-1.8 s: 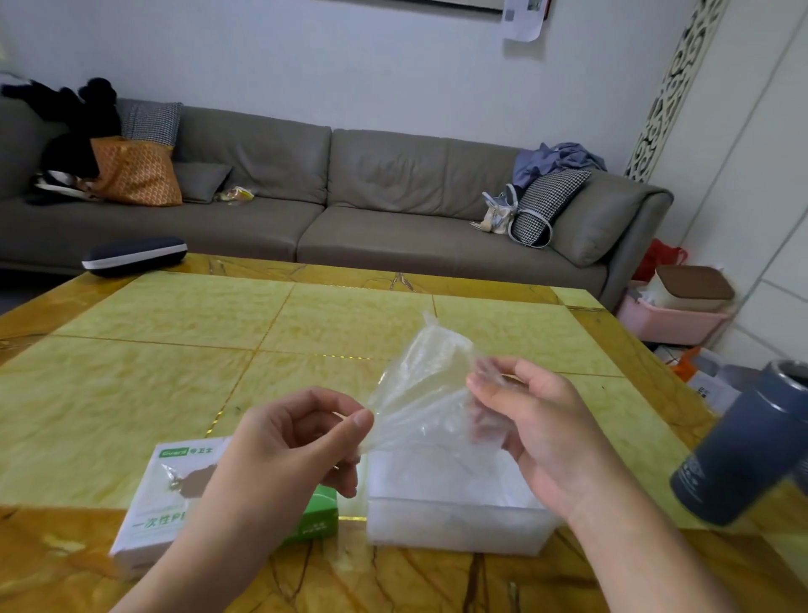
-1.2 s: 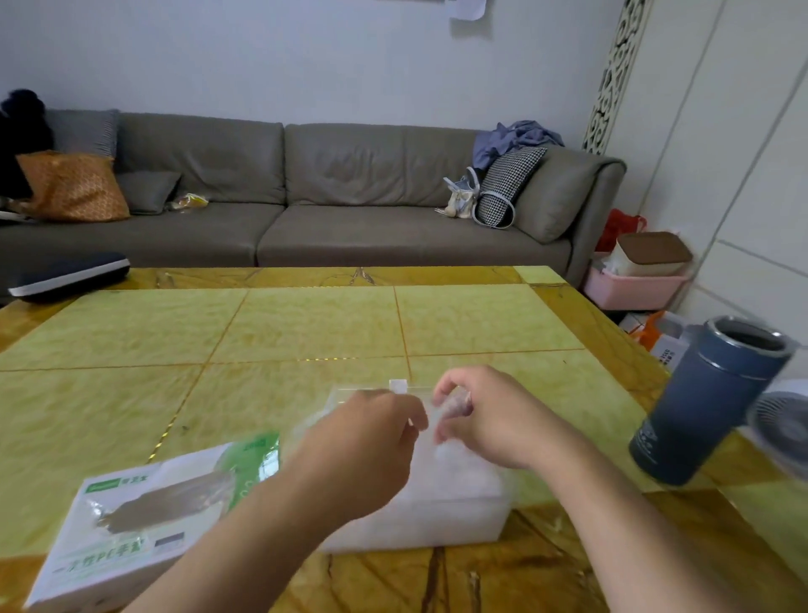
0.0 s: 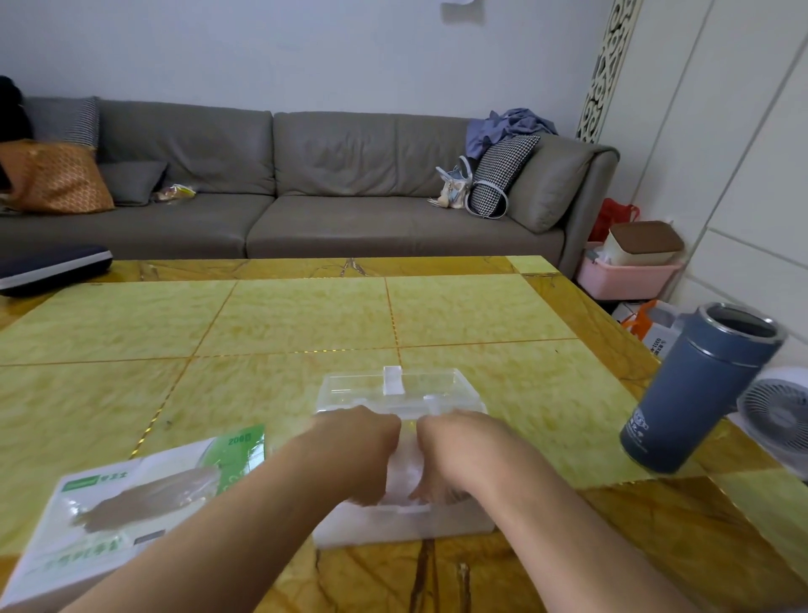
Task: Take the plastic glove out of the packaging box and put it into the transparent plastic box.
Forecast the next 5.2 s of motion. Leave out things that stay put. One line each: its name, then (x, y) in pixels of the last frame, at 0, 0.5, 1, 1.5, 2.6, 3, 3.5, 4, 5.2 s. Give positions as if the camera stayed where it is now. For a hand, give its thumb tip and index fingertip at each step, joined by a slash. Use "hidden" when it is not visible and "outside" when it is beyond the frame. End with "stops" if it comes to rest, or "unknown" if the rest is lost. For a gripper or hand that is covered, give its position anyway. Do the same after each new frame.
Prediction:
clear plastic glove: hidden hidden hidden hidden (172, 397) (231, 421) (295, 442) (284, 424) (425, 404)
white and green glove packaging box: (139, 518) (139, 518) (139, 518) (158, 529) (171, 512) (154, 497) stops
left hand: (375, 483)/(387, 442) (399, 457)/(402, 423) (147, 470)/(160, 451) (173, 477)/(185, 454) (160, 463)/(170, 449) (188, 373)/(214, 396) (265, 381)/(262, 399) (251, 388)/(260, 386) (421, 430)/(413, 402)
right hand: (423, 491)/(438, 471) (427, 470)/(430, 455) (305, 417)/(260, 405) (174, 534)/(182, 548) (251, 324)/(236, 327) (275, 368)/(280, 331) (296, 385)/(314, 354) (357, 344)/(374, 333) (452, 383)/(468, 397)

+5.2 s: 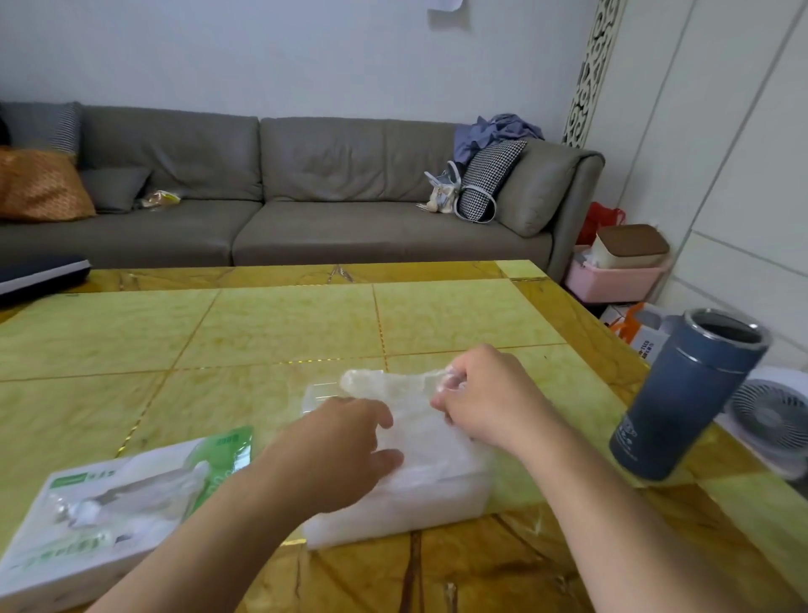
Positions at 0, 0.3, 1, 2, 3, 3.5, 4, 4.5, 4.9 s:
clear plastic glove: (410, 417) (417, 439) (388, 475) (394, 470) hidden hidden hidden hidden hidden
clear plastic glove: hidden hidden hidden hidden (127, 486) (148, 437) (239, 448) (260, 428) (251, 409)
white and green glove packaging box: (126, 516) (126, 516) (126, 516) (126, 516) (108, 535) (110, 528) stops
left hand: (406, 444)/(399, 415) (414, 477)/(403, 431) (357, 498)/(396, 438) (350, 489)/(365, 441) (116, 449)/(115, 464) (111, 385)/(147, 391) (213, 408)/(230, 421) (203, 401)/(224, 403) (186, 390)/(208, 390)
right hand: (438, 394)/(455, 409) (458, 404)/(470, 405) (416, 495)/(413, 452) (408, 496)/(424, 477) (200, 563)/(170, 519) (215, 412)/(179, 437) (293, 396)/(325, 395) (354, 346)/(343, 366) (295, 405)/(297, 416)

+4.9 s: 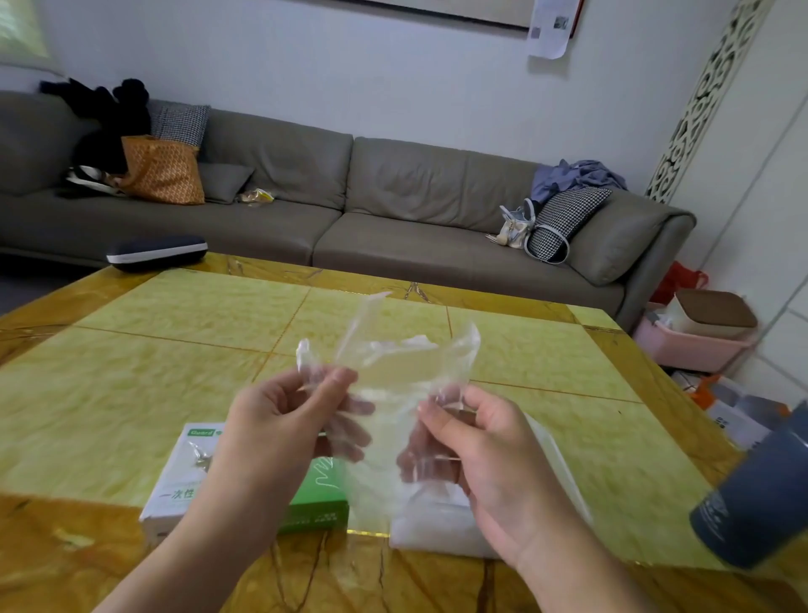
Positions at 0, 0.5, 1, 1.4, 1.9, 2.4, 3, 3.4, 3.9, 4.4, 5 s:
clear plastic glove: (389, 404) (423, 412) (403, 375) (511, 363) (504, 461) (484, 486) (486, 495) (482, 495) hidden hidden hidden
left hand: (345, 377)/(356, 381) (383, 420)/(371, 448) (382, 371)/(396, 379) (499, 357)/(493, 364) (491, 484)/(498, 447) (465, 493)/(475, 480) (444, 495)/(447, 473) (441, 503)/(459, 443) (325, 423)/(333, 426) (247, 453)/(248, 462) (270, 387)/(260, 392)
right hand: (423, 409)/(423, 419) (459, 385)/(463, 406) (531, 387)/(519, 322) (528, 374)/(526, 389) (539, 459)/(561, 457) (512, 459)/(501, 464) (499, 530)/(515, 515) (514, 521)/(513, 514) (483, 438)/(460, 415) (323, 550)/(286, 496) (325, 549)/(302, 503)

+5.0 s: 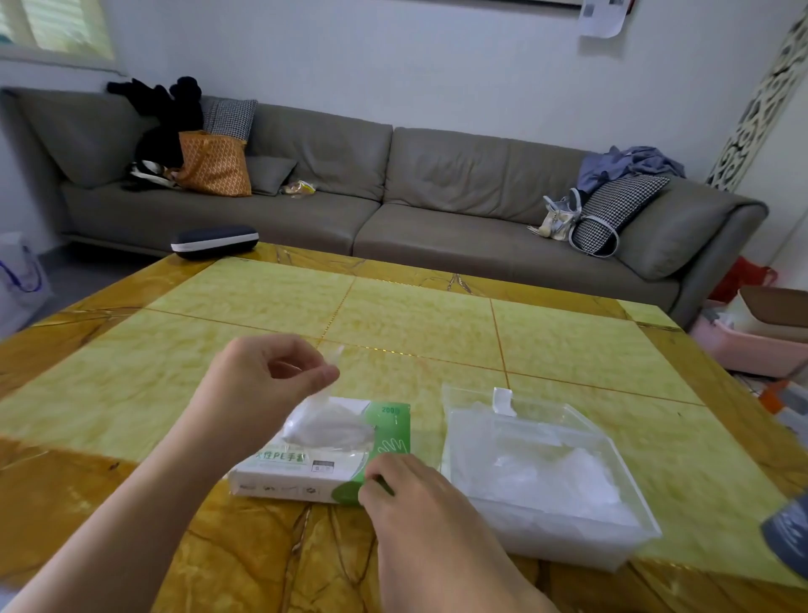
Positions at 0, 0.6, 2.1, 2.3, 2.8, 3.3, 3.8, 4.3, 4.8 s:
clear plastic glove: (318, 411) (353, 399) (496, 409) (518, 411) (495, 462) (538, 436) (554, 470) (541, 486) (540, 493)
left hand: (337, 370)/(328, 375) (348, 375)/(337, 383) (321, 371)/(327, 380) (301, 318)/(311, 315) (458, 414)/(454, 432) (459, 376)/(454, 349) (542, 493)/(540, 447) (530, 491)/(530, 483) (523, 501)/(537, 471)
right hand: (387, 528)/(363, 483) (386, 530)/(362, 488) (542, 371)/(518, 382) (563, 378)/(549, 390) (552, 369)/(497, 415) (616, 391)/(611, 412) (600, 442)/(595, 452) (584, 461)/(574, 462) (567, 517)/(544, 493)

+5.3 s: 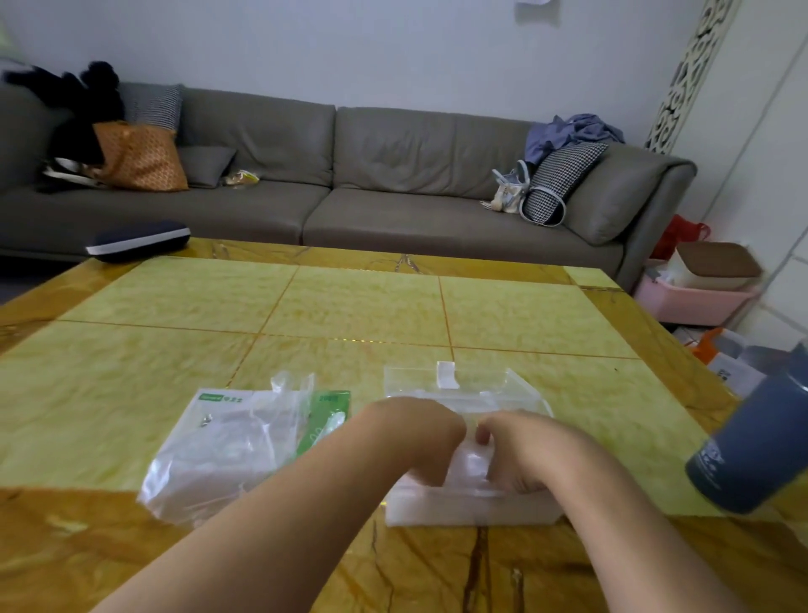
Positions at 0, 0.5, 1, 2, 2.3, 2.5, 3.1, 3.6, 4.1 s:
clear plastic glove: (230, 452) (270, 458) (304, 404) (415, 377) (408, 396) (374, 350) (478, 405) (497, 438) (493, 451)
left hand: (427, 466)/(442, 445) (344, 473)/(281, 443) (307, 387)/(306, 396) (345, 393)/(357, 393) (355, 386)/(369, 365) (352, 348)/(359, 316) (473, 426)/(479, 405) (501, 433)/(515, 399) (463, 478)/(486, 434)
right hand: (499, 478)/(482, 440) (508, 397)/(493, 409) (473, 370)/(460, 373) (459, 362)/(472, 368) (472, 339)/(489, 339) (394, 456)/(393, 324) (512, 396)/(519, 418) (524, 427)/(529, 433) (545, 411)/(549, 401)

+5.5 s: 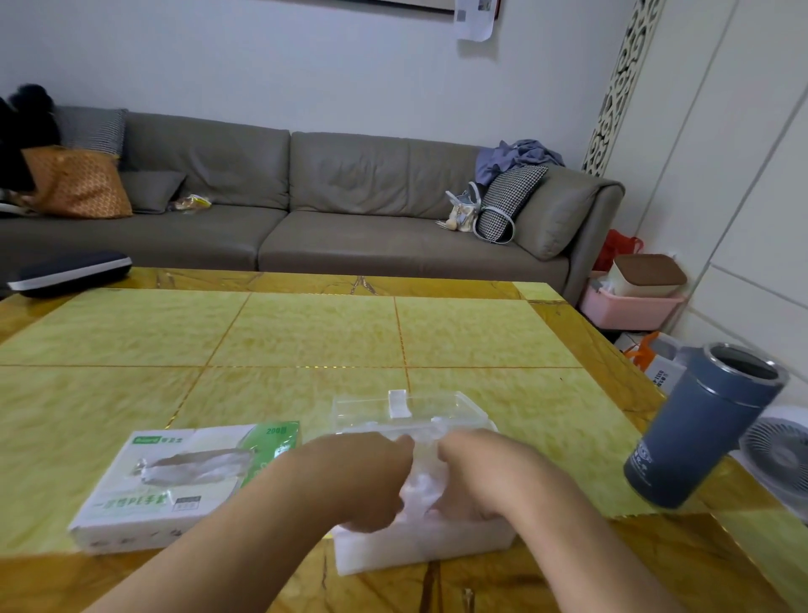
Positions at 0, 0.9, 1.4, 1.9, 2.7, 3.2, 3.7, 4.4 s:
clear plastic glove: hidden (199, 461) (202, 374) (313, 413) (297, 441) (298, 407) (365, 382) (435, 458)
white and green glove packaging box: (187, 487) (190, 496) (170, 497) stops
left hand: (395, 495)/(400, 449) (166, 432)/(179, 438) (158, 375)/(180, 381) (290, 420)/(290, 427) (186, 365)/(214, 390) (255, 390)/(277, 385) (328, 415)/(331, 368) (426, 474)/(422, 432)
right hand: (450, 505)/(452, 485) (251, 586)/(232, 496) (209, 506)/(215, 448) (311, 427)/(307, 435) (344, 421)/(340, 427) (355, 431)/(352, 436) (436, 379)/(431, 371) (468, 442)/(473, 458)

